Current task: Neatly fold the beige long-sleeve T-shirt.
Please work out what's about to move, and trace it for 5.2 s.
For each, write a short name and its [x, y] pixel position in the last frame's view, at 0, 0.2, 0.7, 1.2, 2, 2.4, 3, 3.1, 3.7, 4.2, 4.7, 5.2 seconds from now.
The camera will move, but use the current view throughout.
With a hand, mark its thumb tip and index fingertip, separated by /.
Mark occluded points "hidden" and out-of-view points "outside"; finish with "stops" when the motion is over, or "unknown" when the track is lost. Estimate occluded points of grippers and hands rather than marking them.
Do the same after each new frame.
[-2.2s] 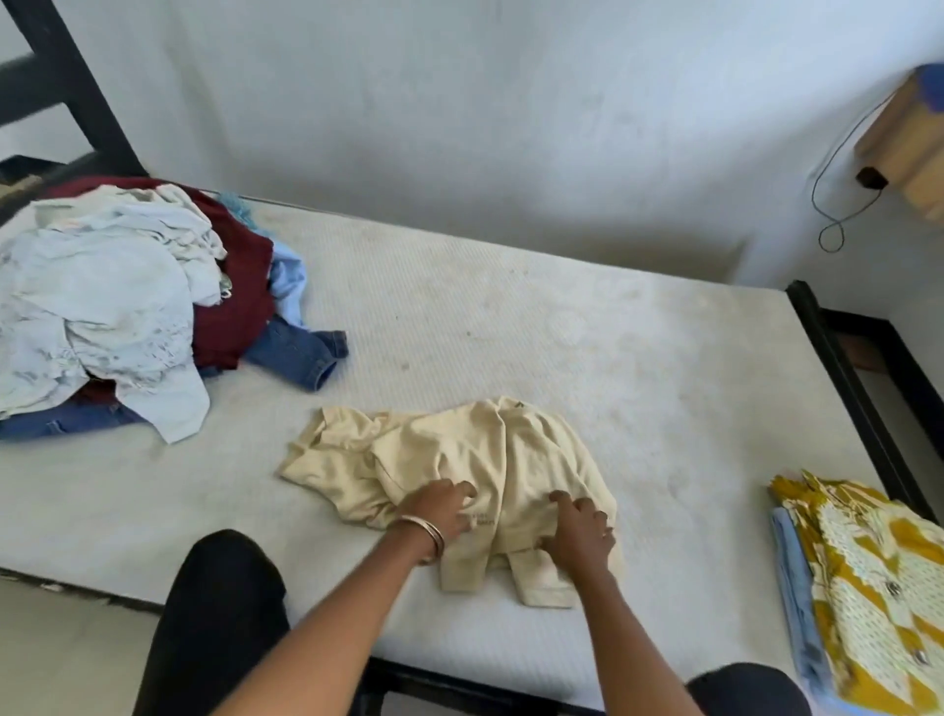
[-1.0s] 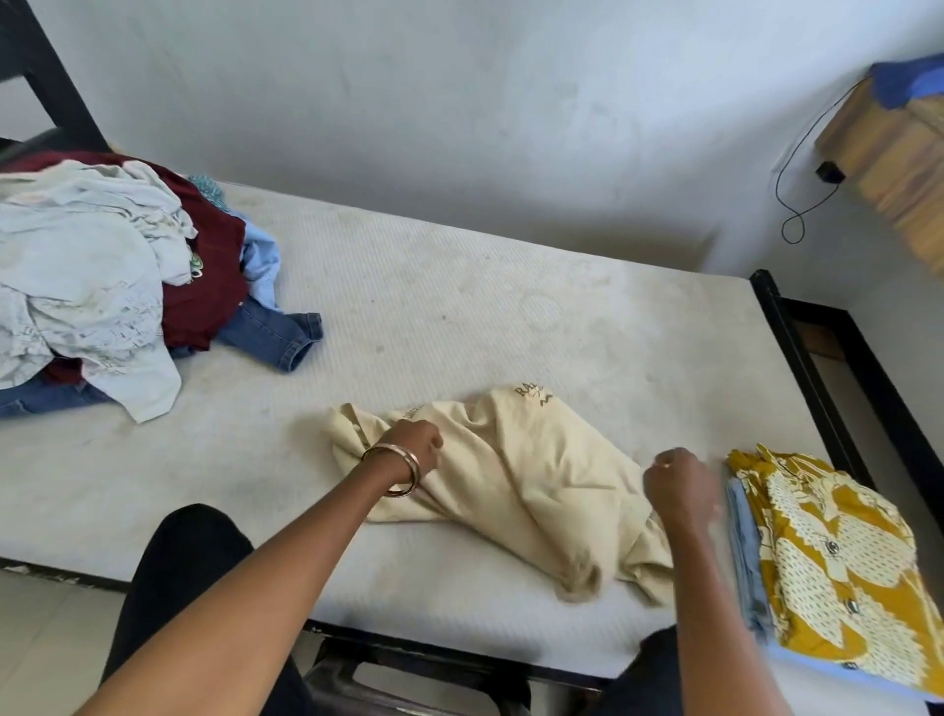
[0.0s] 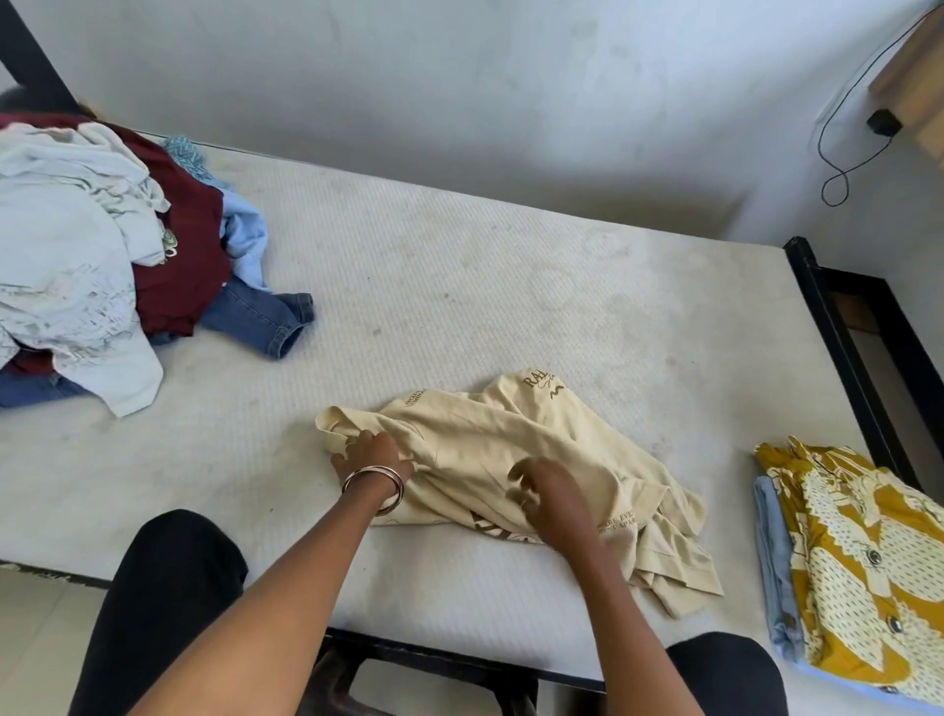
beige printed T-shirt: [494, 465] [503, 468] [514, 462] [547, 403] [494, 397] [465, 430] [490, 395] [489, 396] [483, 393] [484, 420] [487, 400] [485, 476]
left hand: [413, 461]/[384, 440] [419, 459]/[390, 413] [471, 441]/[456, 425] [440, 246]/[449, 220] [425, 303]/[402, 303] [334, 207]/[314, 177] [458, 502]/[428, 461] [444, 505]/[420, 463] [396, 485]/[398, 415] [408, 548]/[418, 491] [413, 450]/[405, 441] [346, 523]/[345, 505]
right hand: [515, 492]/[517, 470] [536, 533]/[567, 492] [572, 431]/[572, 407] [719, 366]/[708, 346] [661, 347]/[693, 348] [694, 291]/[709, 300] [503, 521]/[535, 479] [523, 527]/[548, 493] [603, 479]/[605, 472] [540, 566]/[552, 513] [576, 495]/[572, 481] [603, 560]/[618, 538]

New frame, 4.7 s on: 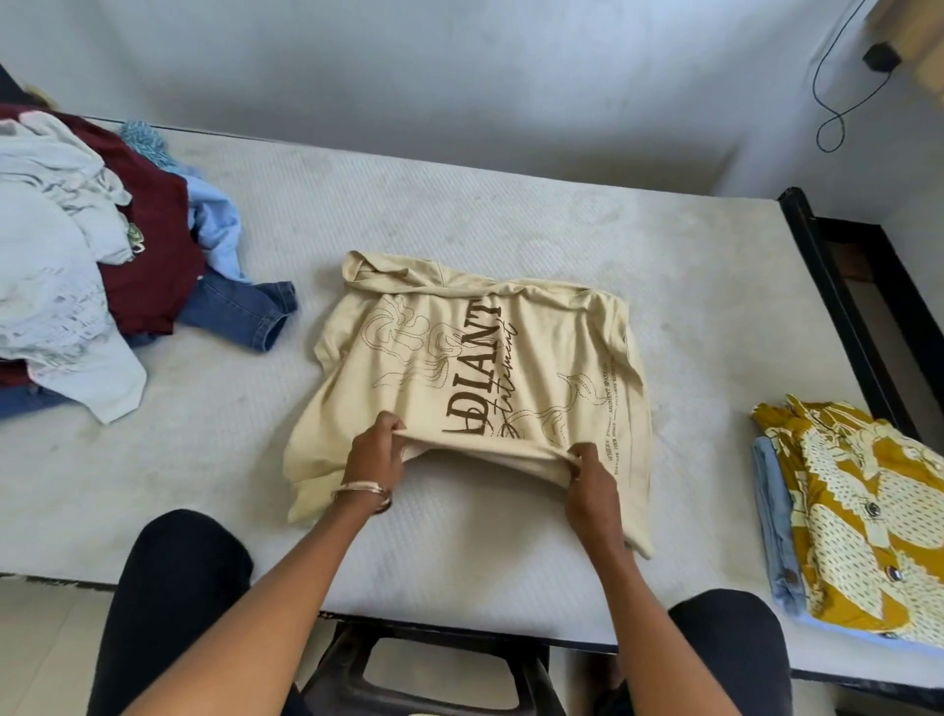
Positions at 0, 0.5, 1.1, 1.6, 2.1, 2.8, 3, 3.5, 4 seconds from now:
beige printed T-shirt: [479, 381] [481, 459] [507, 129] [486, 397] [487, 423] [486, 387] [486, 387] [489, 422] [490, 423]
left hand: [407, 437]/[398, 428] [343, 517]/[341, 498] [288, 2]/[311, 4] [344, 477]/[414, 481] [342, 504]/[361, 507] [376, 445]/[372, 471] [357, 426]/[345, 441] [305, 469]/[291, 475] [402, 464]/[418, 450]
right hand: [575, 470]/[570, 456] [604, 534]/[618, 511] [767, 120]/[736, 86] [649, 486]/[601, 468] [675, 536]/[646, 516] [617, 475]/[621, 489] [642, 469]/[648, 466] [713, 528]/[748, 517] [591, 480]/[582, 471]

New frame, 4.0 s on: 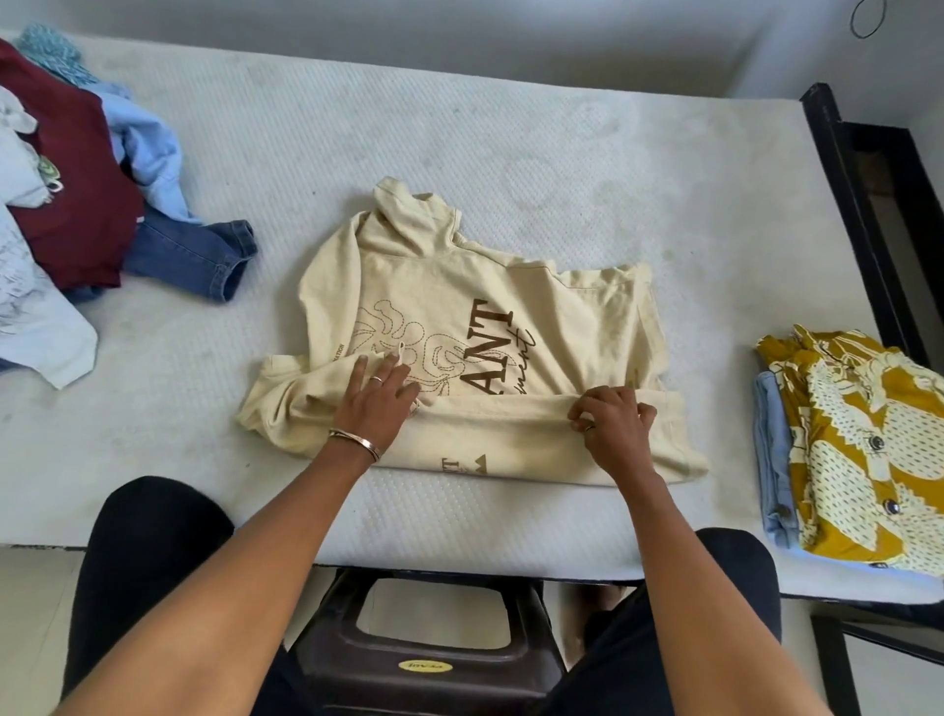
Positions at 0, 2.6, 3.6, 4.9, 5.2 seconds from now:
beige printed T-shirt: [476, 369] [478, 370] [468, 358] [446, 370] [455, 368]
left hand: [385, 416]/[401, 401] [325, 417]/[260, 430] [251, 376]/[237, 382] [251, 409]/[237, 420] [264, 405]/[255, 391]
right hand: [584, 424]/[574, 416] [604, 432]/[605, 386] [441, 375]/[441, 355] [364, 346]/[377, 323] [407, 342]/[406, 335]

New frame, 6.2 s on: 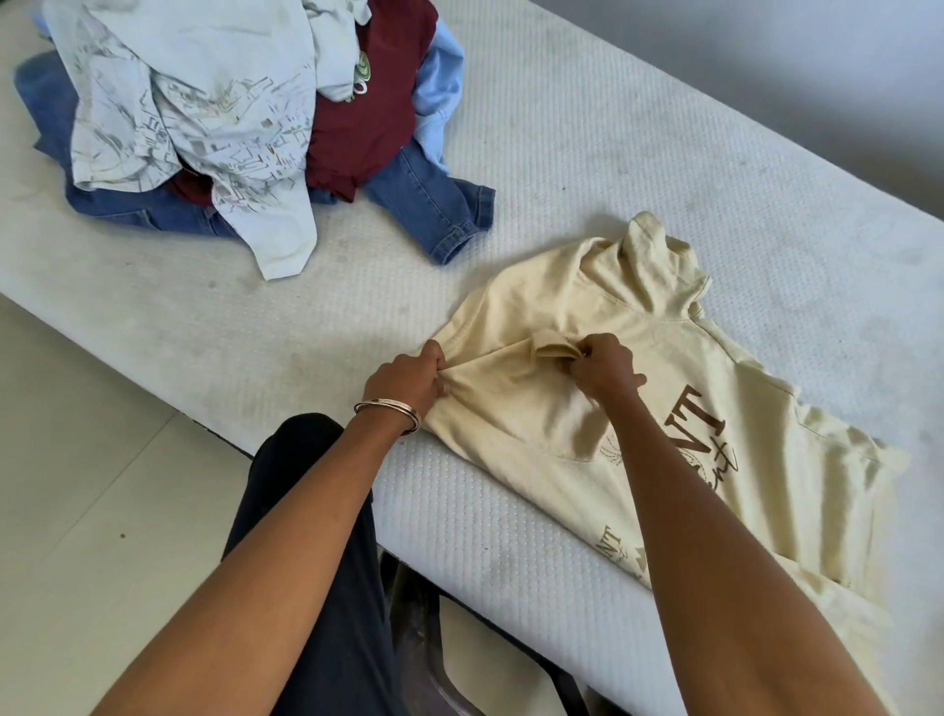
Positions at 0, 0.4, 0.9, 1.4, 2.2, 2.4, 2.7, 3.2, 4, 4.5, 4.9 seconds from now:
beige printed T-shirt: [664, 450] [641, 467] [655, 450] [658, 436] [650, 459] [656, 457] [673, 459] [671, 453] [651, 451] [646, 450] [666, 456]
left hand: [443, 378]/[435, 363] [433, 390]/[449, 373] [447, 392]/[437, 396] [440, 409]/[447, 390] [488, 474]/[544, 466] [601, 509]/[613, 493] [635, 552]/[697, 542] [613, 558]/[697, 538] [666, 318]/[703, 291] [673, 293]/[658, 271] [691, 300]/[677, 277]
right hand: [563, 359]/[571, 351] [605, 420]/[573, 397] [618, 444]/[613, 475] [643, 442]/[654, 441] [681, 540]/[698, 498] [766, 590]/[780, 571] [828, 597]/[844, 603] [699, 598]/[717, 550] [817, 436]/[824, 396] [861, 430]/[869, 419] [874, 459]/[888, 465]

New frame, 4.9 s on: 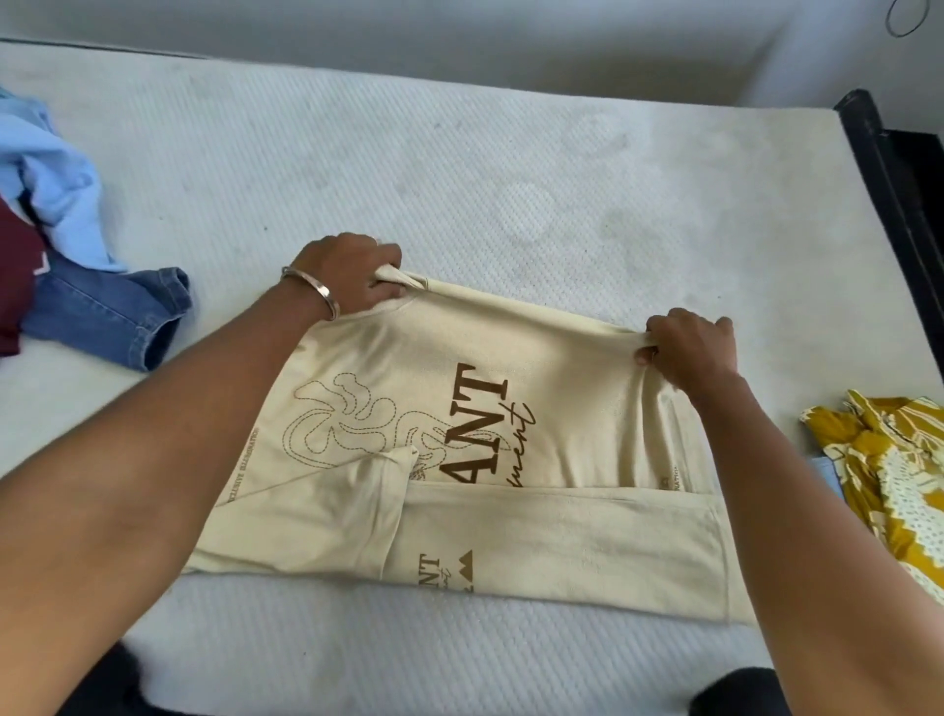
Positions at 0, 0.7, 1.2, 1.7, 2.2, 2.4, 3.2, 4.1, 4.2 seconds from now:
beige printed T-shirt: [465, 447] [437, 498] [439, 501] [448, 496] [446, 503] [445, 507] [452, 525] [434, 524] [435, 516]
left hand: [404, 289]/[383, 272] [339, 516]/[335, 501] [403, 472]/[385, 480] [463, 478]/[469, 408] [491, 484]/[466, 405] [498, 483]/[467, 404] [282, 515]/[247, 514] [173, 420]/[217, 357] [193, 396]/[252, 347]
right hand: [648, 349]/[660, 349] [720, 500]/[706, 474] [730, 483]/[734, 469] [749, 444]/[733, 452] [696, 463]/[729, 440] [673, 461]/[689, 425] [337, 540]/[321, 500] [277, 550]/[287, 531] [268, 525]/[288, 533]

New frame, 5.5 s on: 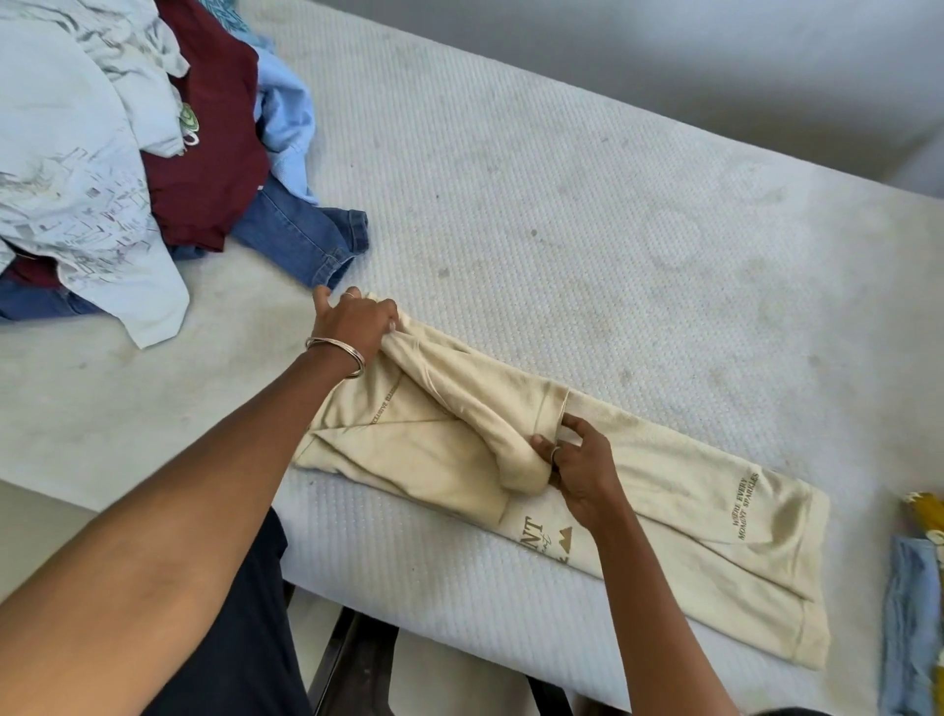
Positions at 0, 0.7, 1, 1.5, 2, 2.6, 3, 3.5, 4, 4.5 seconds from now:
beige printed T-shirt: [549, 480] [565, 478] [564, 482] [560, 475] [562, 476] [563, 477] [568, 491] [503, 464] [504, 455] [497, 454]
left hand: [385, 316]/[391, 325] [498, 458]/[499, 385] [495, 452]/[495, 386] [519, 510]/[548, 483] [633, 538]/[658, 499] [637, 572]/[718, 552] [770, 490]/[753, 527] [634, 481]/[623, 458] [618, 492]/[607, 450] [568, 499]/[601, 472]
right hand: [531, 439]/[550, 420] [496, 432]/[529, 377] [504, 436]/[542, 387] [741, 582]/[771, 540] [840, 622]/[813, 598] [775, 559]/[786, 567] [747, 536]/[752, 499] [707, 518]/[691, 514] [743, 514]/[711, 528] [657, 499]/[669, 511]

